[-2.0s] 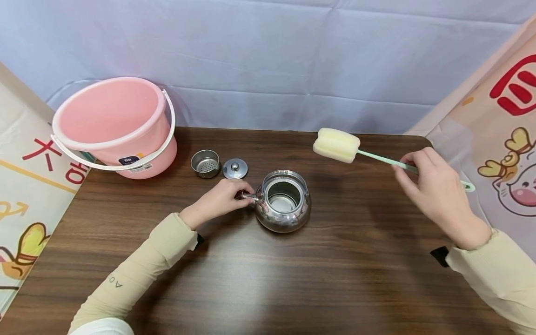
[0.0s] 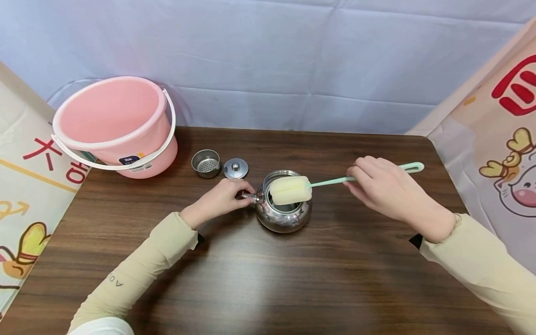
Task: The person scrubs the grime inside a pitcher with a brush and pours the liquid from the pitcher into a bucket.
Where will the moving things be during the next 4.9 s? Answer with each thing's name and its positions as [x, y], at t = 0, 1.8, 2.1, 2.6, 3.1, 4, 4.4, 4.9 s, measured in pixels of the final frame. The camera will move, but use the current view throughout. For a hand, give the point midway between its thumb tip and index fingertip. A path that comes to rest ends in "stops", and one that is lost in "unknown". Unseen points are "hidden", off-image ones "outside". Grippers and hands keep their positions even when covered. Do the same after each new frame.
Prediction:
yellow sponge brush with green handle: [335, 181] [311, 184] [310, 182] [314, 182] [318, 187] [311, 190] [306, 188] [311, 185]
right hand: [356, 178] [328, 181] [329, 178] [332, 179] [338, 183] [333, 183] stops

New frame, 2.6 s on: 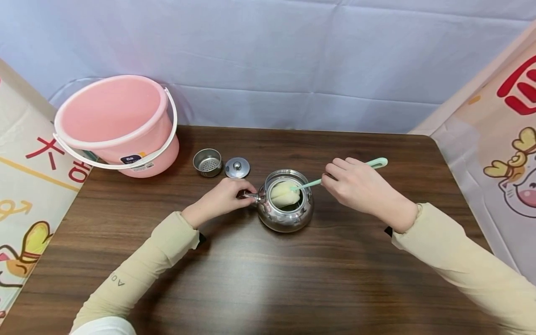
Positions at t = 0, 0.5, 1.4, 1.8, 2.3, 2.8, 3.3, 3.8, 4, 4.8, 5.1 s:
yellow sponge brush with green handle: [316, 182] [320, 187] [312, 190] [308, 188] [312, 185] [318, 186] [318, 189] [307, 190] [308, 187] [312, 186] [313, 188]

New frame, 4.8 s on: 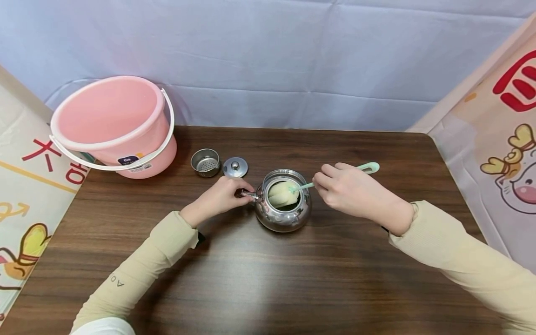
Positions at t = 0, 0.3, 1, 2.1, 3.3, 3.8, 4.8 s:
right hand: [325, 181] [327, 184] [329, 190] [322, 180] [330, 189] [326, 189] [332, 184]

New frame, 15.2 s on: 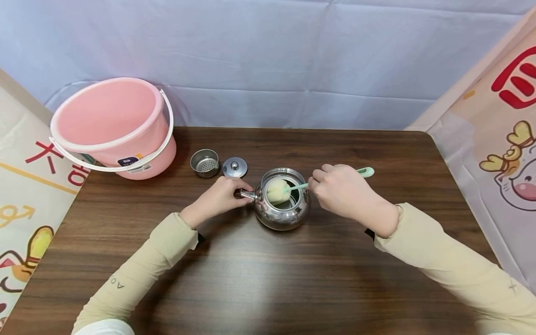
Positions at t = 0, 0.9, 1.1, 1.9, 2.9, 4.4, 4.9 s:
yellow sponge brush with green handle: [304, 186] [314, 192] [313, 194] [306, 188] [314, 189] [308, 185] [311, 187]
right hand: [326, 184] [337, 190] [338, 194] [330, 187] [337, 189] [330, 182] [334, 186]

